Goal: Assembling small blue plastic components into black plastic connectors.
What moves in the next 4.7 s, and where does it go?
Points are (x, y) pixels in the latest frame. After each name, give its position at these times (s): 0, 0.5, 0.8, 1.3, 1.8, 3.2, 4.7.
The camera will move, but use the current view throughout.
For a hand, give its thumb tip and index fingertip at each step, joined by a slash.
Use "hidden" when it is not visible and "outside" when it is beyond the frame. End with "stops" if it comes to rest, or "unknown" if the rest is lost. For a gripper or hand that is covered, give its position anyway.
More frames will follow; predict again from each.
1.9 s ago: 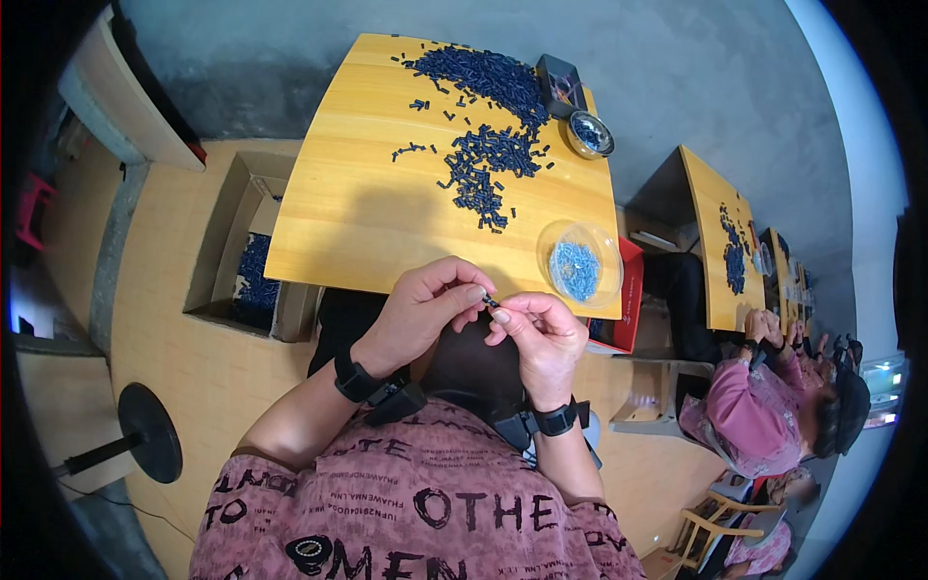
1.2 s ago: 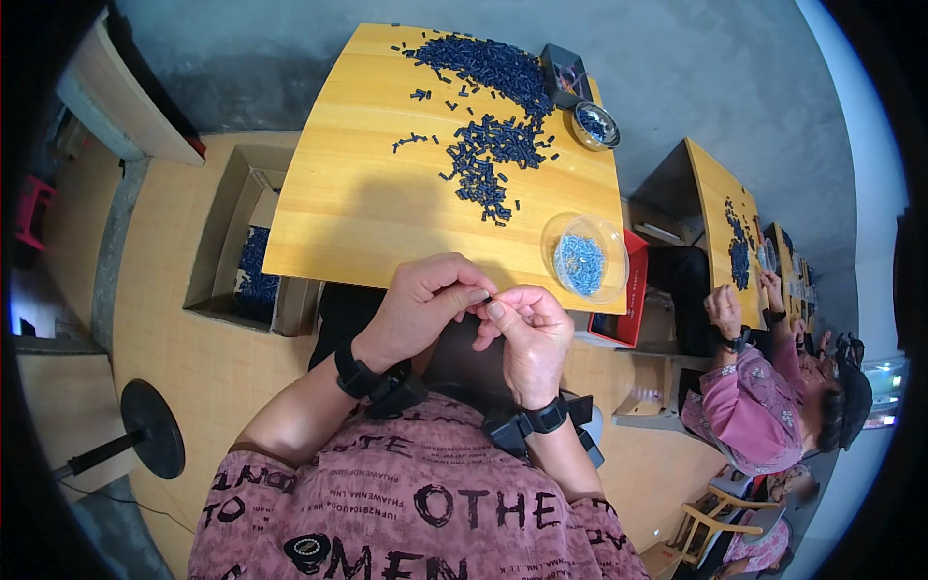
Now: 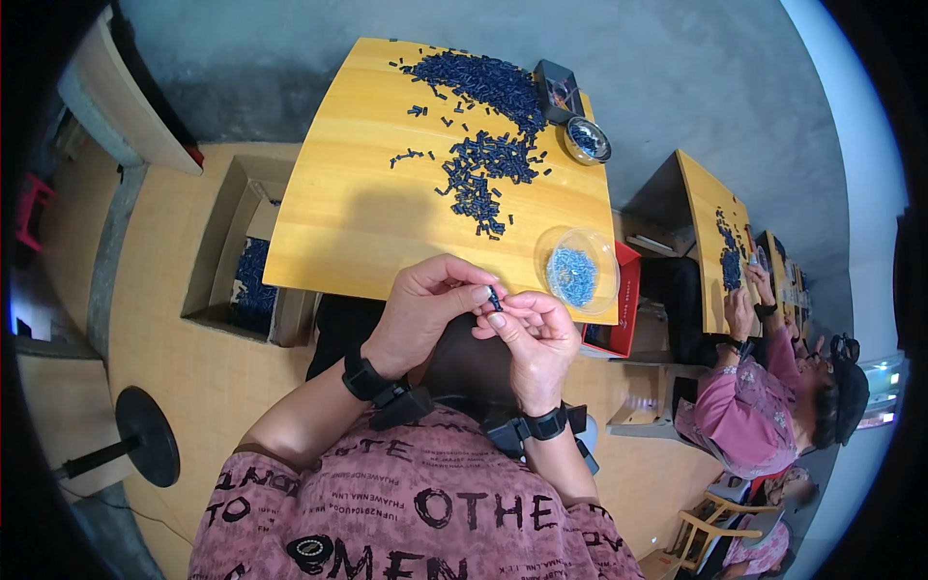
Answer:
small black plastic connector: (494, 299) (500, 301) (498, 302) (490, 282) (481, 273) hidden hidden
left hand: (482, 294)/(489, 284) (486, 295)/(494, 284) (487, 298)/(492, 288) (478, 276)/(491, 268) (473, 267)/(481, 255) (444, 258)/(448, 250) (421, 193)/(395, 149)
right hand: (499, 317)/(508, 298) (505, 314)/(513, 306) (498, 312)/(510, 305) (494, 296)/(505, 291) (484, 282)/(491, 279) (452, 258)/(455, 259) (464, 238)/(490, 207)

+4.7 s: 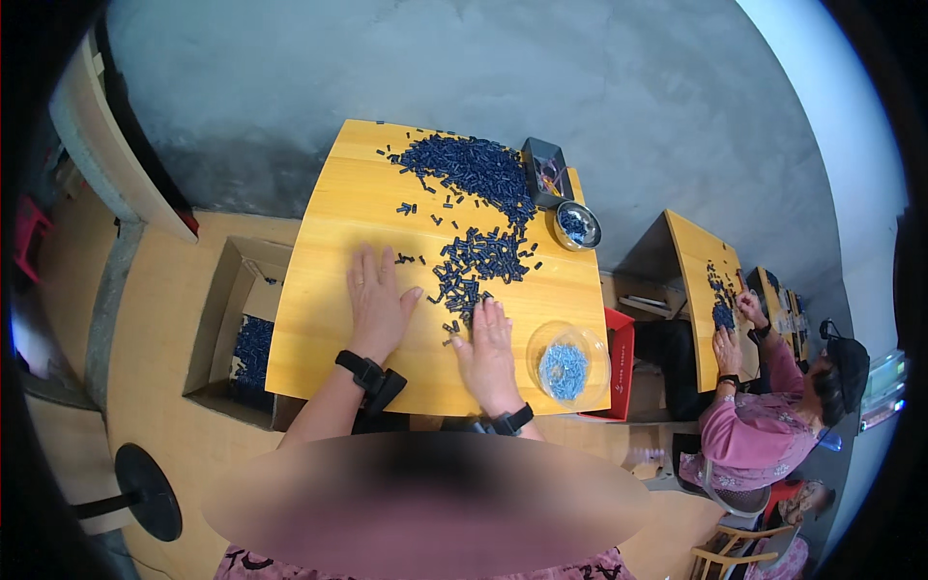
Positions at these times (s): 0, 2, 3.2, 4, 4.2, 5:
small heap of dark plastic connectors: (463, 284) (447, 315) (443, 307) stops
left hand: (415, 294)/(387, 250) (441, 354)/(426, 289) (409, 344)/(416, 311) (418, 396)/(433, 385) (382, 360)/(391, 358) (366, 304)/(371, 268)
right hand: (459, 337)/(483, 305) (475, 341)/(502, 309) (545, 367)/(542, 340) (563, 367)/(562, 355) (560, 364)/(559, 351) (552, 365)/(555, 356)

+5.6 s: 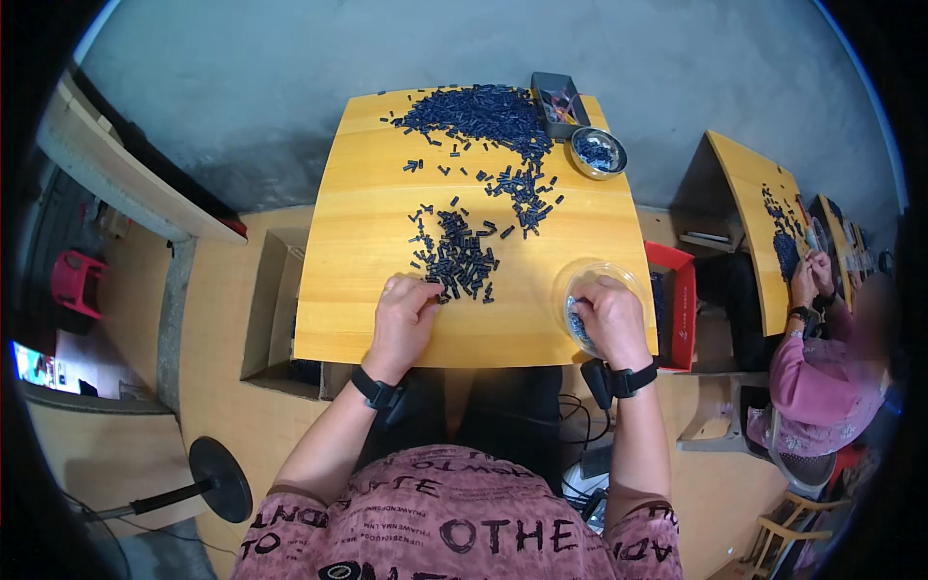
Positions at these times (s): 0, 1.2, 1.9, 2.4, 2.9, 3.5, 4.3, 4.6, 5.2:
tiny light blue component: hidden hidden hidden hidden hidden hidden hidden (534, 368) (525, 435)
left hand: (432, 305)/(439, 291) (425, 339)/(426, 319) (404, 291)/(410, 274) (422, 295)/(424, 287) (412, 294)/(420, 284) (431, 280)/(438, 272) (434, 271)/(435, 267) (443, 315)/(445, 306) (477, 429)/(489, 420)
right hand: (582, 306)/(584, 301) (585, 309)/(587, 303) (590, 302)/(589, 300) (599, 302)/(595, 298) (616, 304)/(617, 300) (512, 377)/(506, 368) (518, 366)/(513, 352) (533, 372)/(527, 360) (531, 439)/(524, 427)

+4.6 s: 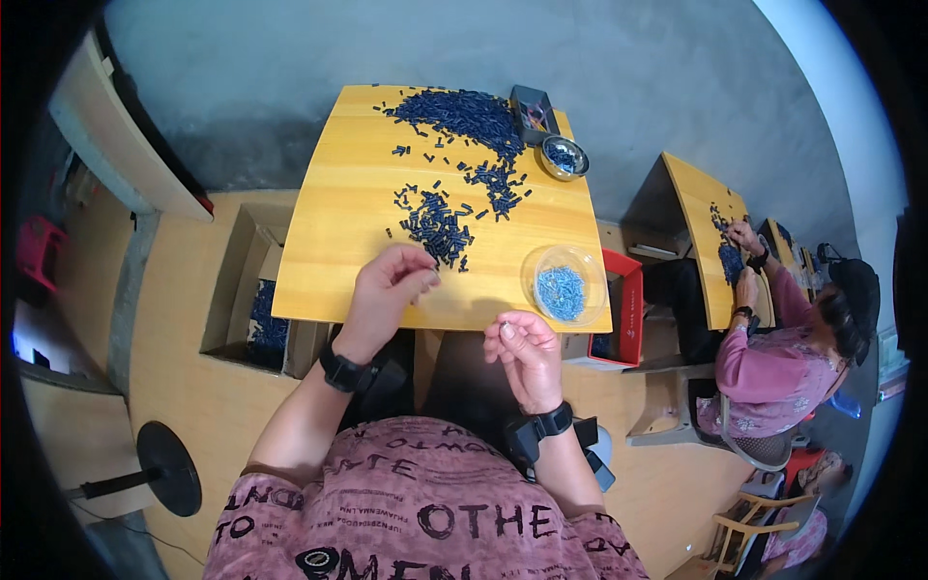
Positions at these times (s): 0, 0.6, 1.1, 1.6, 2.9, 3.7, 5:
small black plastic connector: hidden (474, 366) (489, 385) (481, 392) hidden (393, 296) (454, 331)
tiny light blue component: (508, 325) (507, 373) hidden hidden hidden hidden hidden
left hand: (428, 272)/(430, 265) (463, 368)/(475, 359) (477, 384)/(485, 380) (466, 389)/(472, 388) (421, 326)/(422, 319) (381, 293)/(388, 286) (439, 326)/(445, 320)
right hand: (507, 328)/(501, 317) (514, 377)/(507, 365) (502, 386)/(501, 373) (484, 399)/(489, 382) (440, 333)/(441, 324) (434, 282)/(433, 277) (467, 354)/(476, 342)

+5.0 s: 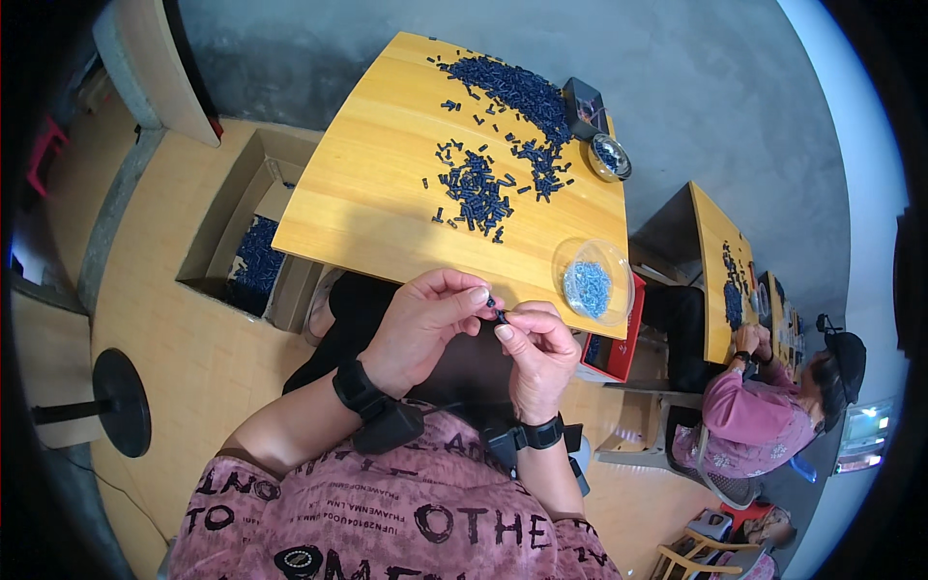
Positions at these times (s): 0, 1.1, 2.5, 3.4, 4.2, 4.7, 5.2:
small black plastic connector: (490, 302) (496, 323) (490, 299) hidden hidden hidden hidden
left hand: (475, 293)/(483, 288) (485, 315)/(485, 313) (480, 297)/(487, 289) (465, 268)/(471, 258) (465, 278)/(471, 269) (392, 239)/(393, 228) (367, 232)/(370, 220)
right hand: (496, 331)/(511, 319) (494, 337)/(506, 333) (492, 314)/(504, 315) (473, 270)/(479, 268) (471, 278)/(482, 280) (477, 241)/(481, 235) (477, 240)/(481, 243)

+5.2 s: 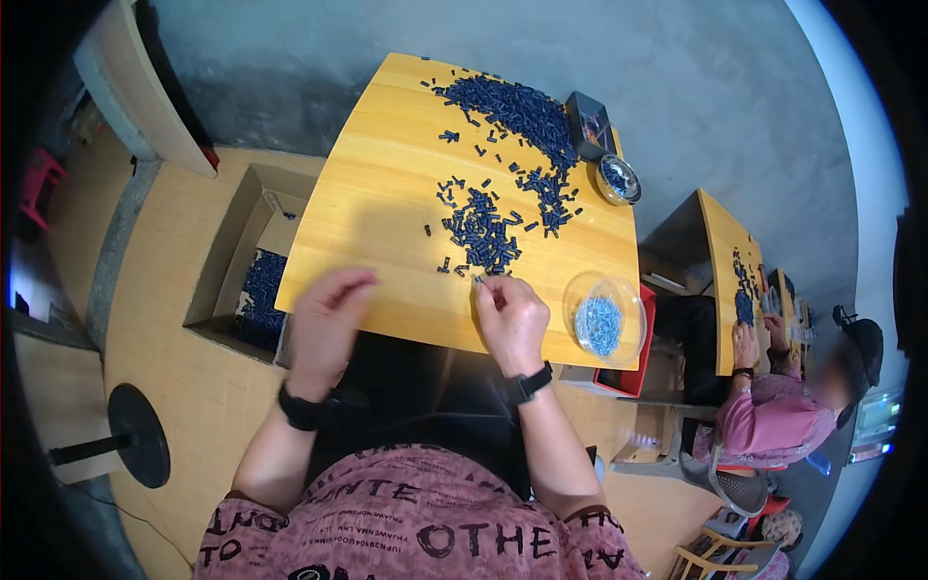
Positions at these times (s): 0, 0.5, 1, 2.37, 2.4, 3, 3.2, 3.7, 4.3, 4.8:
small black plastic connector: (477, 280) (473, 351) hidden hidden hidden hidden hidden (563, 342) (565, 370) (573, 382)
tiny light blue component: hidden hidden hidden hidden hidden hidden hidden (626, 349) (579, 386) hidden
left hand: (369, 289)/(371, 275) (459, 340)/(467, 335) (461, 352)/(468, 348) (479, 342)/(486, 338) (479, 341)/(486, 336) (445, 345)/(452, 342) (460, 338)/(470, 334) (547, 339)/(561, 323) (544, 365)/(563, 351) (552, 378)/(568, 365)
right hand: (484, 285)/(488, 287) (493, 361)/(494, 352) (598, 312)/(596, 306) (599, 297)/(600, 294) (599, 295)/(599, 292) (602, 304)/(599, 299) (617, 307)/(618, 303) (629, 354)/(636, 333) (581, 398)/(596, 383) (578, 392)/(597, 388)

